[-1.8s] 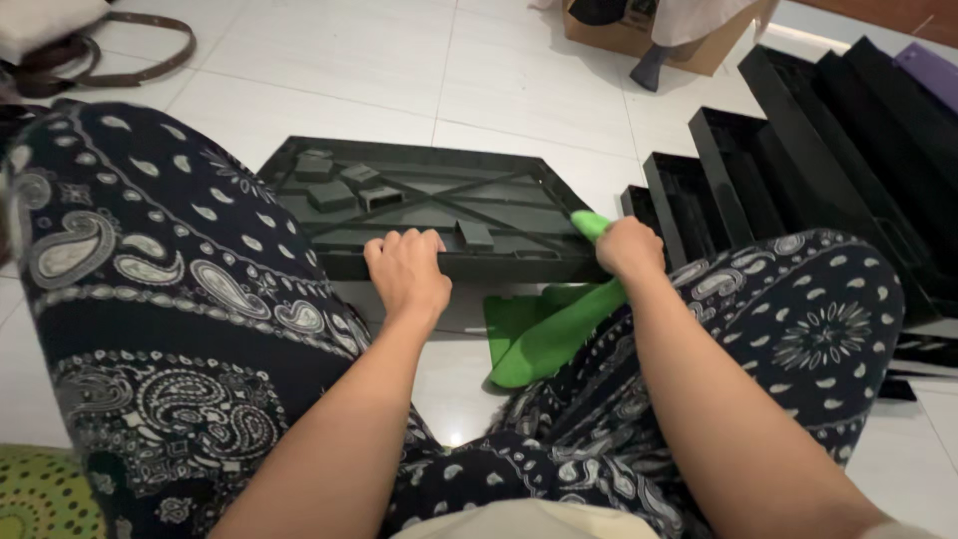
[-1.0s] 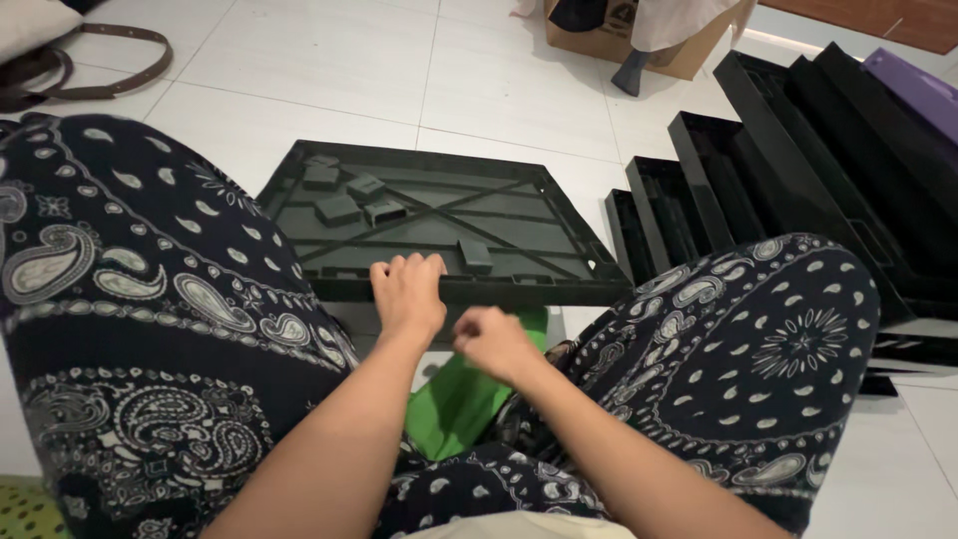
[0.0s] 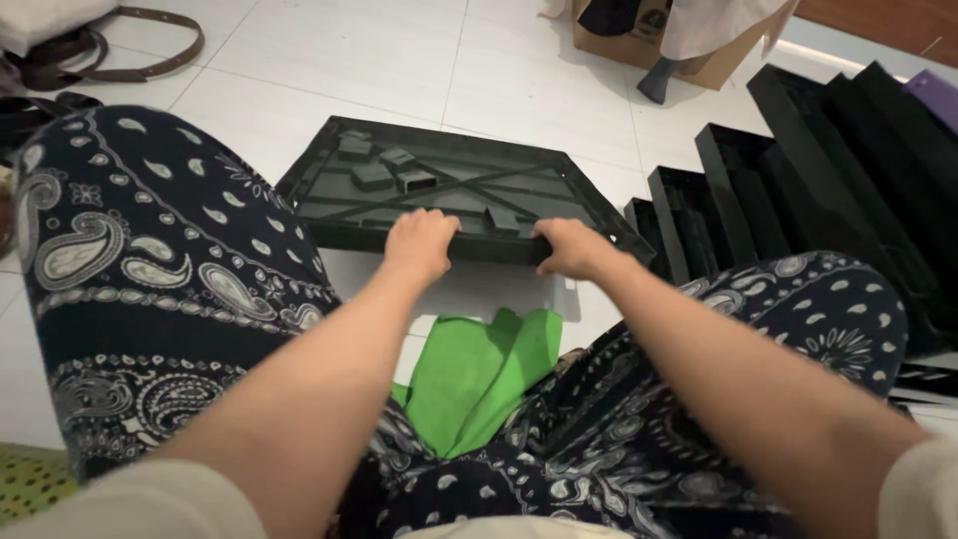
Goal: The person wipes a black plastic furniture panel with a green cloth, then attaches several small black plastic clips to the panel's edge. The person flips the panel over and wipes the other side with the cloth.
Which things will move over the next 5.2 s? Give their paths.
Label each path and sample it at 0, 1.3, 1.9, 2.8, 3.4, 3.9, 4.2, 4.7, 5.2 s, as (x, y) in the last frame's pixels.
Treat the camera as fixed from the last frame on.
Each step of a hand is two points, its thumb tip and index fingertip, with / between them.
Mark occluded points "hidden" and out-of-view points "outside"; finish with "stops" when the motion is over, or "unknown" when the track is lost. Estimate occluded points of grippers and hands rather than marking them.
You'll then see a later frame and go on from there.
black plastic furniture panel: (457, 190) (466, 107) (494, 135) (501, 128) (492, 135) (490, 138) (490, 143) (495, 136) (493, 134)
small black plastic clip: (503, 220) (503, 220) (555, 240) (664, 174) (702, 285) (715, 262) (740, 256) (712, 285) (696, 305)
left hand: (441, 252)/(453, 229) (382, 294)/(373, 224) (420, 337)/(351, 281) (703, 347)/(655, 302) (665, 367)/(640, 320) (680, 358)/(667, 320) (677, 354)/(665, 316) (673, 366)/(657, 322) (669, 373)/(638, 331)
right hand: (542, 275)/(536, 237) (624, 308)/(615, 249) (574, 238)/(601, 203) (710, 165)/(667, 134) (736, 307)/(721, 270) (772, 266)/(727, 245) (790, 294)/(809, 259) (744, 297)/(768, 242) (695, 364)/(684, 302)

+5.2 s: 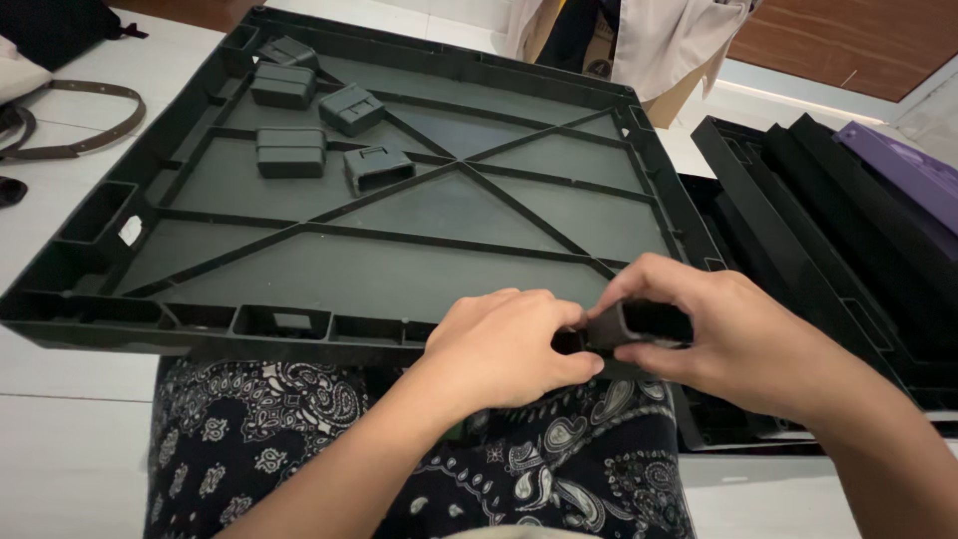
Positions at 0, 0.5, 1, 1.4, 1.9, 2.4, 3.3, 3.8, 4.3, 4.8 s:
black plastic furniture panel: (437, 184) (442, 184) (443, 187) (450, 191) (455, 189) (453, 189) (453, 208) (457, 209) (460, 202) (470, 226)
small black plastic clip: (636, 325) (636, 335) (632, 334) (625, 356) (625, 359) (646, 341) (630, 391) (620, 393) (613, 400) (621, 440)
left hand: (596, 374)/(572, 343) (594, 371)/(584, 331) (622, 334)/(572, 350) (607, 352)/(577, 359) (610, 367)/(576, 359) (590, 408)/(579, 355) (616, 401)/(568, 374) (609, 393)/(571, 385) (600, 390)/(577, 389) (597, 414)/(567, 397)
right hand: (618, 367)/(607, 315) (608, 368)/(596, 319) (613, 372)/(597, 310) (638, 332)/(630, 358) (639, 362)/(616, 350) (665, 361)/(657, 323) (643, 420)/(629, 364) (639, 381)/(630, 385) (619, 409)/(604, 398) (654, 460)/(652, 432)

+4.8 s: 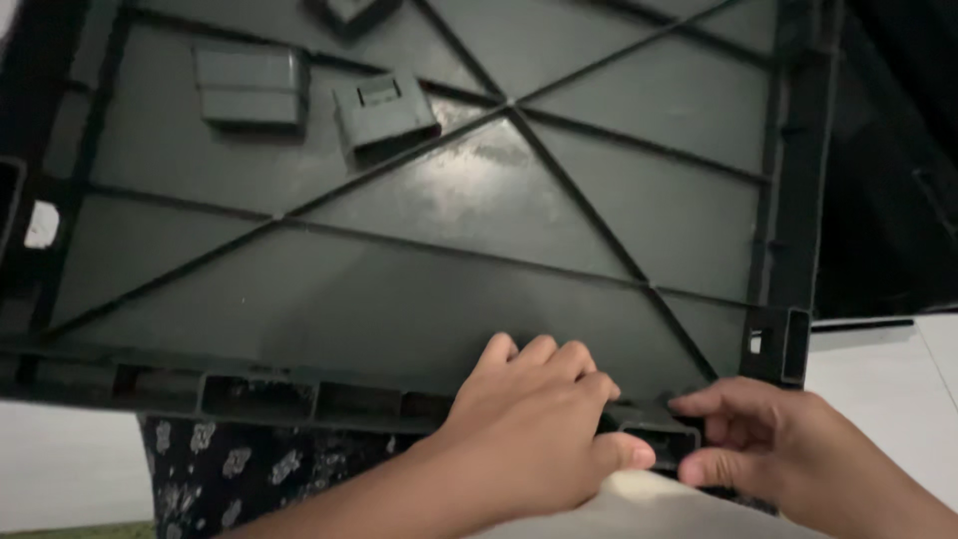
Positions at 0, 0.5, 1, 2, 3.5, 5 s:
black plastic furniture panel: (472, 165) (483, 181) (469, 156) (430, 71) (399, 84) (384, 93)
small black plastic clip: (653, 436) (634, 415) (650, 419) (766, 349) (864, 482) (864, 482)
small black plastic clip: (250, 87) (250, 87) (250, 87) (250, 87) (146, 68) (179, 307)
left hand: (642, 461)/(596, 404) (628, 441)/(592, 385) (647, 434)/(612, 396) (318, 336)/(263, 358) outside (190, 461)/(8, 316)
right hand: (692, 469)/(687, 421) (666, 453)/(664, 410) (682, 453)/(667, 410) (678, 363)/(713, 294) (171, 144)/(195, 81) (355, 417)/(174, 307)

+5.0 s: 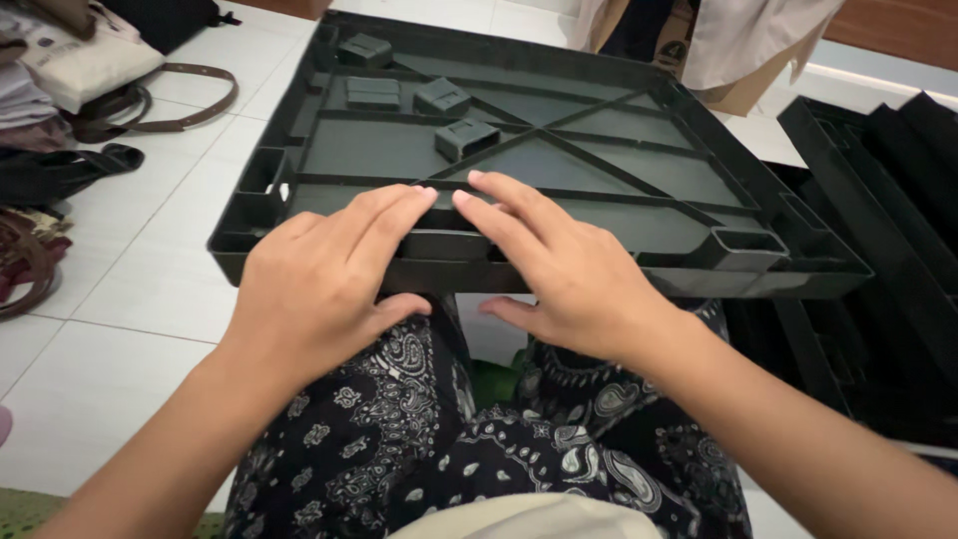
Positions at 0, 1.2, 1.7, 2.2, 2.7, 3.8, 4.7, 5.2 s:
black plastic furniture panel: (527, 153) (515, 161) (458, 158) (455, 147) (454, 146) (447, 141) (452, 139) (453, 133)
small black plastic clip: (443, 222) (687, 171) stops
small black plastic clip: (467, 141) (467, 141) (467, 141) (467, 141) (499, 162) (644, 278) (641, 268) (640, 269)
left hand: (417, 311)/(424, 192) (350, 265)/(336, 238) (505, 394)/(445, 319) (557, 379)/(506, 330) (597, 348)/(548, 311) (621, 329)/(564, 296) (596, 340)/(610, 233) (593, 335)/(610, 234)
right hand: (495, 307)/(466, 200) (572, 308)/(551, 249) (642, 282)/(614, 237) (699, 190)/(638, 173) (522, 195)/(465, 134) (645, 312)/(647, 282) (625, 356)/(628, 242) (628, 331)/(628, 251)

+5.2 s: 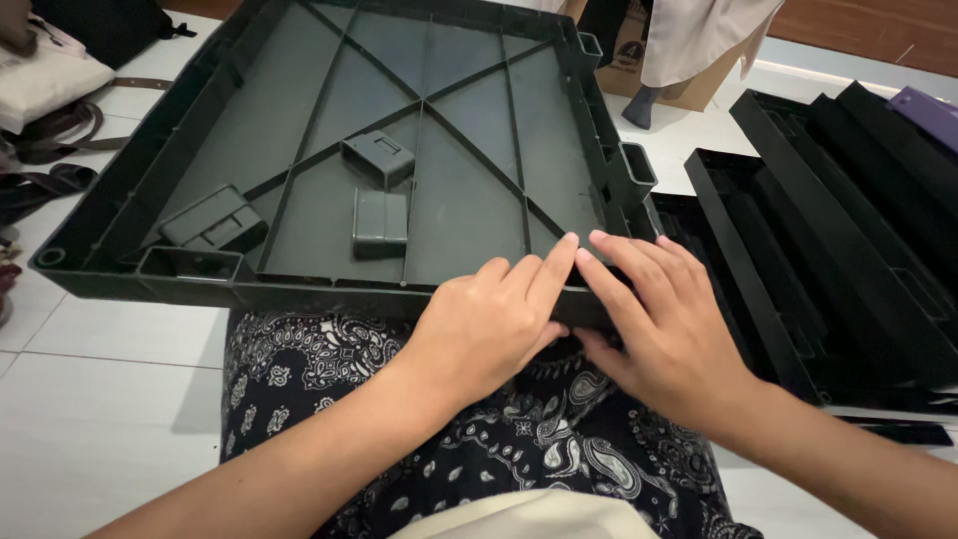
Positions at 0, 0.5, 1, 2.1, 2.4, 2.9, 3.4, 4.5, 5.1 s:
black plastic furniture panel: (407, 138) (420, 139) (458, 142) (491, 150) stops
small black plastic clip: (587, 273) (611, 262) (667, 251) (698, 276) (709, 286) stops
small black plastic clip: (213, 222) (213, 222) (213, 222) (213, 222) (354, 258) (363, 231) (365, 246) (362, 282) (355, 320)
left hand: (557, 337)/(567, 235) (423, 250)/(413, 192) (299, 222)/(299, 180) (337, 259)/(349, 219) (340, 258)/(330, 244) (328, 256)/(375, 230) (305, 260)/(348, 214) (352, 226)/(342, 269) (362, 267)/(371, 277)
right hand: (591, 331)/(584, 251) (603, 316)/(602, 225) (656, 309)/(657, 219) (628, 259)/(616, 206) (375, 269)/(386, 249) (364, 253)/(395, 209) (404, 239)/(392, 200) (416, 326)/(386, 240) (418, 344)/(383, 281)

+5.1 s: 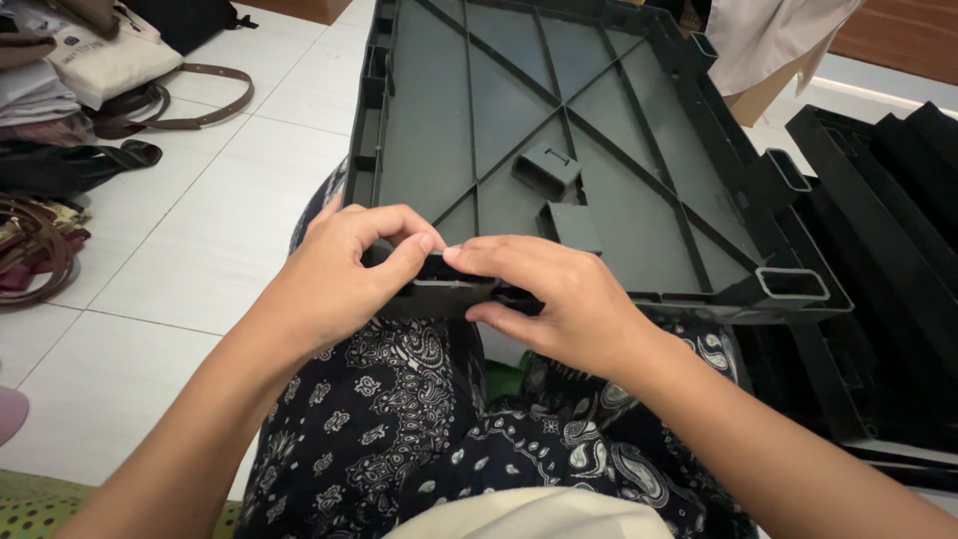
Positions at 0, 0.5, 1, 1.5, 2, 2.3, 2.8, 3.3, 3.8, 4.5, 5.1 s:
black plastic furniture panel: (566, 142) (563, 141) (546, 143) (497, 133) (511, 140) (514, 161) (536, 150) (541, 155) (544, 155) (537, 153) (519, 155)
small black plastic clip: (452, 279) (473, 259) (842, 227) stops
small black plastic clip: (570, 228) (570, 228) (570, 228) (570, 228) (570, 228) (570, 228) (570, 228) (702, 176) (603, 216) (578, 226) (672, 192)
left hand: (425, 241)/(429, 253) (393, 198)/(393, 212) (409, 261)/(428, 199) (517, 299)/(514, 229) (421, 224)/(407, 152) (436, 221)/(409, 177) (492, 281)/(458, 236) (515, 312)/(486, 266) (589, 324)/(551, 297) (460, 213)/(400, 215) (420, 241)/(385, 242)
right hand: (473, 319)/(449, 254) (491, 311)/(486, 232) (602, 332)/(590, 262) (727, 270)/(691, 229) (771, 265)/(734, 227) (808, 252)/(765, 206) (705, 170)/(708, 122) (682, 189)/(681, 157) (585, 199)/(567, 197) (540, 235)/(565, 188) (621, 220)/(625, 172)

